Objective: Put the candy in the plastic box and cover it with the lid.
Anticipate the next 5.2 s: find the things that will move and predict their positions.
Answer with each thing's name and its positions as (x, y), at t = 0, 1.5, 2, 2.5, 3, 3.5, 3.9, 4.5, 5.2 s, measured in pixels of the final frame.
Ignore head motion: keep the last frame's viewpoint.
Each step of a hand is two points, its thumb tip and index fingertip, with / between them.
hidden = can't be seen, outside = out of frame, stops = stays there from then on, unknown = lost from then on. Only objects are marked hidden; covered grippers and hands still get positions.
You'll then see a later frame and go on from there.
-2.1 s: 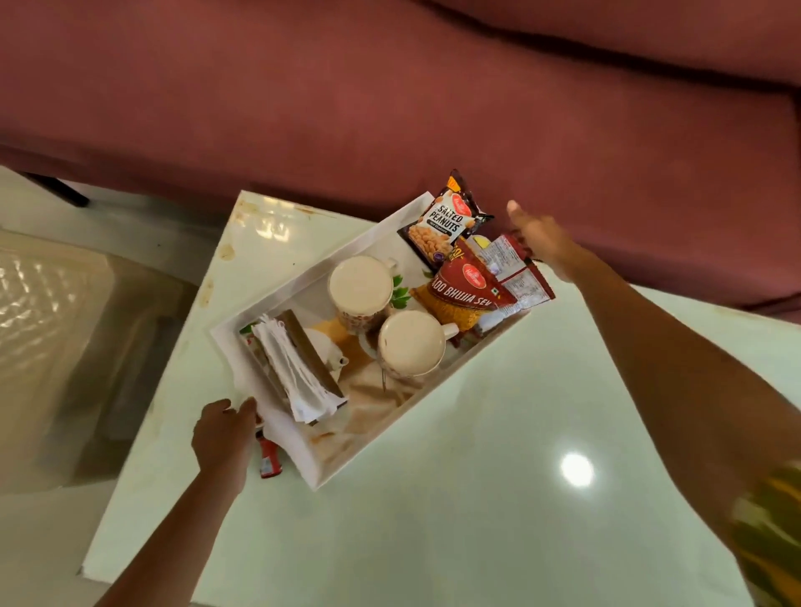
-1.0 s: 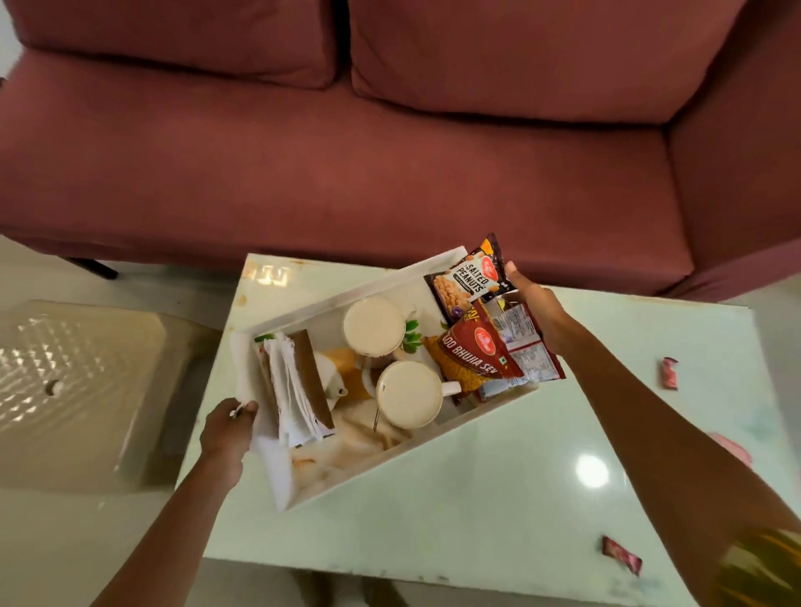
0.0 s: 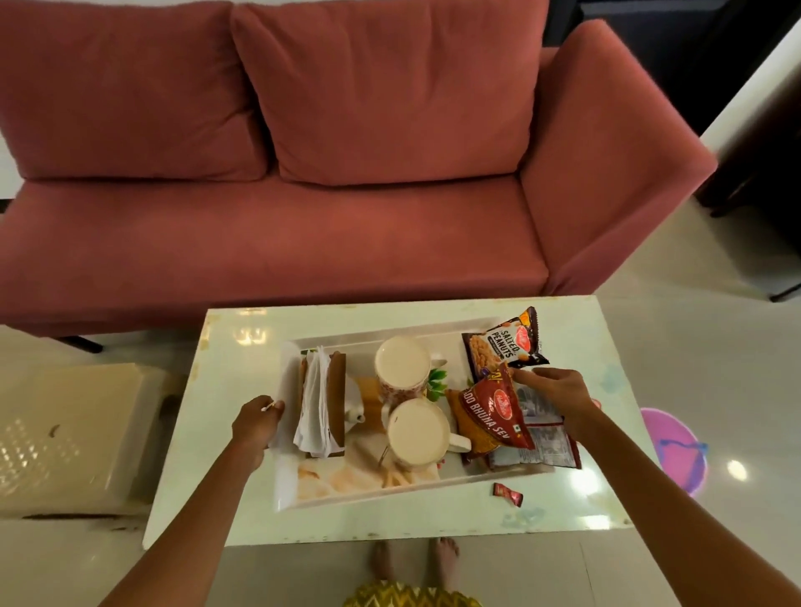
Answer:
white serving tray with mugs and snacks: (411, 413) (413, 400) stops
red wrapped candy: (240, 449) (240, 449) (240, 449) (240, 449) (240, 449) (246, 456) (312, 459) hidden hidden
left hand: (278, 401)/(269, 398) (328, 392)/(319, 393) (329, 396)/(323, 393) (309, 430)/(312, 425) (245, 487)/(251, 480) (253, 497)/(255, 491) (293, 481)/(296, 473) (426, 470)/(434, 468) (512, 439)/(515, 436)
right hand: (509, 371)/(517, 380) (479, 374)/(485, 378) (481, 376)/(493, 375) (433, 384)/(438, 367) (275, 454)/(263, 441) (264, 457)/(244, 452) (318, 461)/(312, 454) (505, 509)/(506, 480) (554, 381)/(562, 373)

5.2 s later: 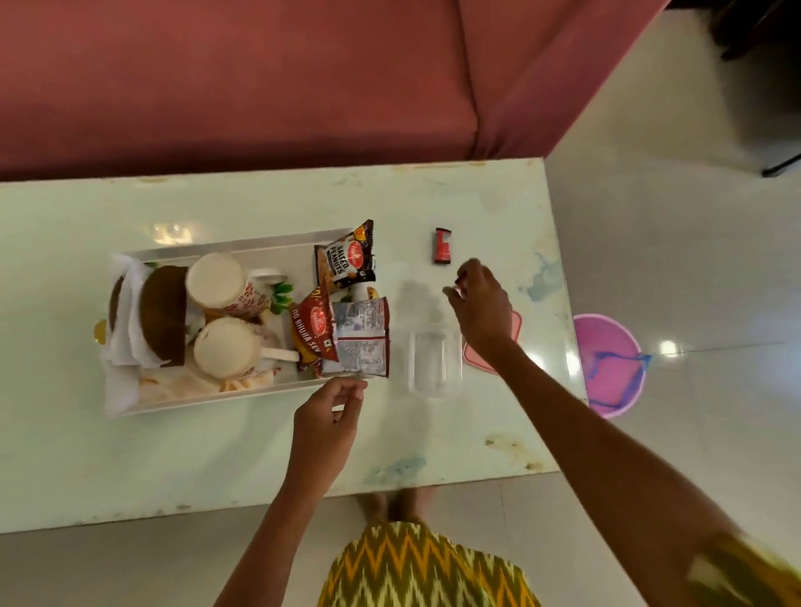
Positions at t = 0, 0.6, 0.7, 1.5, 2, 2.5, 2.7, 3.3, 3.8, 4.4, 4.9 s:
red wrapped candy: (442, 245) (441, 242) (453, 258) hidden hidden hidden hidden hidden hidden hidden hidden
pink plastic lid: (496, 343) (496, 343) (496, 343) (496, 343) (496, 343) (491, 335) (490, 331) (450, 351) (429, 362) stops
left hand: (359, 388)/(366, 381) (390, 364)/(398, 363) (396, 364)/(400, 364) (417, 389)/(411, 388) (414, 390)/(411, 390) (408, 389)/(405, 390) (408, 390)/(404, 388) (410, 396)/(403, 382) (406, 394)/(402, 378) (415, 390)/(405, 386) (412, 381)/(389, 381)
right hand: (449, 290)/(463, 278) (442, 252)/(448, 242) (447, 267)/(454, 256) (447, 365)/(460, 356) (451, 366)/(443, 340) (475, 344)/(516, 351) (467, 339)/(516, 344) (441, 387)/(454, 342) (431, 393)/(433, 344) (453, 388)/(455, 381) (451, 381)/(464, 373)

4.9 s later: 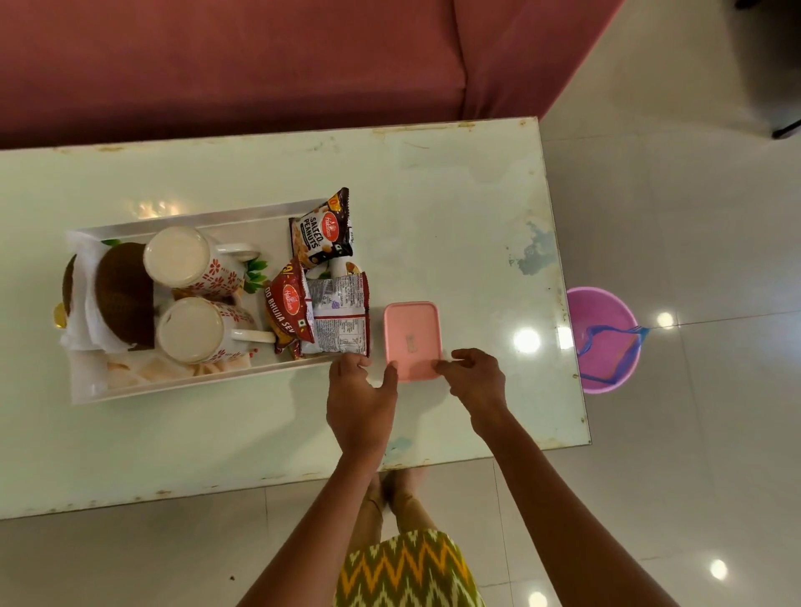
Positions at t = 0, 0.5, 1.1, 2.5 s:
clear plastic box: (413, 343) (417, 345) (420, 351) (404, 274)
pink plastic lid: (413, 340) (417, 342) (421, 347) (404, 269)
left hand: (393, 362)/(370, 362) (392, 310)/(384, 312) (407, 329)/(393, 333) (379, 290)/(383, 300)
right hand: (436, 360)/(451, 352) (427, 308)/(431, 306) (430, 328)/(441, 321) (415, 282)/(433, 278)

